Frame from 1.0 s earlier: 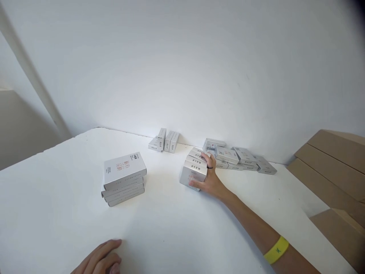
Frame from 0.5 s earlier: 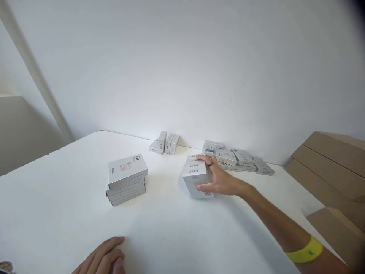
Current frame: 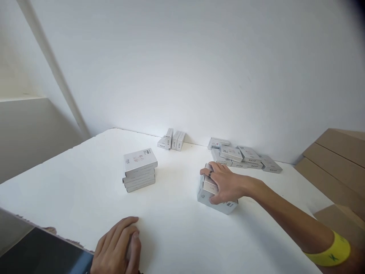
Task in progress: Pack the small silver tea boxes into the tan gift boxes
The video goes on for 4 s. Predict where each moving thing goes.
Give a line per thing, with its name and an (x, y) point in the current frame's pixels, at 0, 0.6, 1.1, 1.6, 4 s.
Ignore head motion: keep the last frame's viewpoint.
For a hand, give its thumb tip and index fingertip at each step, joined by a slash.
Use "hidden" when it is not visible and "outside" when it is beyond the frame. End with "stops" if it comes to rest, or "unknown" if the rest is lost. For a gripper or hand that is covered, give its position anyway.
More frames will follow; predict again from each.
bunch of four silver tea boxes: (216, 190) (201, 193) (198, 225) (200, 232) (138, 141)
left hand: (133, 233)/(137, 232) (141, 226)/(138, 222) outside/(191, 188) outside/(180, 201) unknown
right hand: (213, 203)/(202, 177) (202, 194)/(201, 167) (206, 261)/(194, 183) outside/(210, 188) (133, 117)/(133, 135)

